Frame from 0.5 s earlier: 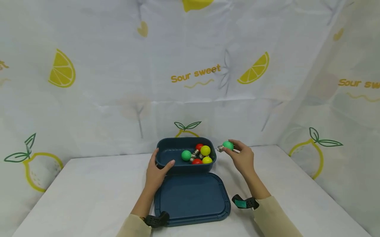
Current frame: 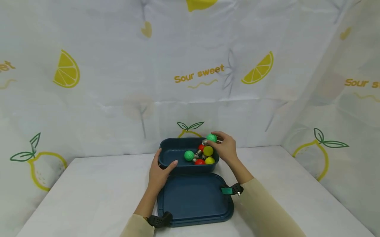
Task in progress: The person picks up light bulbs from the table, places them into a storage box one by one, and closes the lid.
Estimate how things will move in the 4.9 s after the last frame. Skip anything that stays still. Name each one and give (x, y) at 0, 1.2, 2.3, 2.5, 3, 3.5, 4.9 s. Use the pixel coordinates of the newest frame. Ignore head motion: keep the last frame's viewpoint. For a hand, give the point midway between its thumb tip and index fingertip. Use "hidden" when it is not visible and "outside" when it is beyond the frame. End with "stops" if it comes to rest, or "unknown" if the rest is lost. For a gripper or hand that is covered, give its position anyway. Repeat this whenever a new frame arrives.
green light bulb: (211, 139) (195, 147) stops
dark blue box lid: (195, 199) (195, 199) (195, 199) (195, 199) (195, 199) (195, 199) (197, 181)
left hand: (172, 155) (172, 155) (168, 154) (164, 154) (167, 174) (174, 200) (162, 175)
right hand: (214, 138) (196, 147) (217, 146) (225, 155) (233, 180) (228, 200) (236, 175)

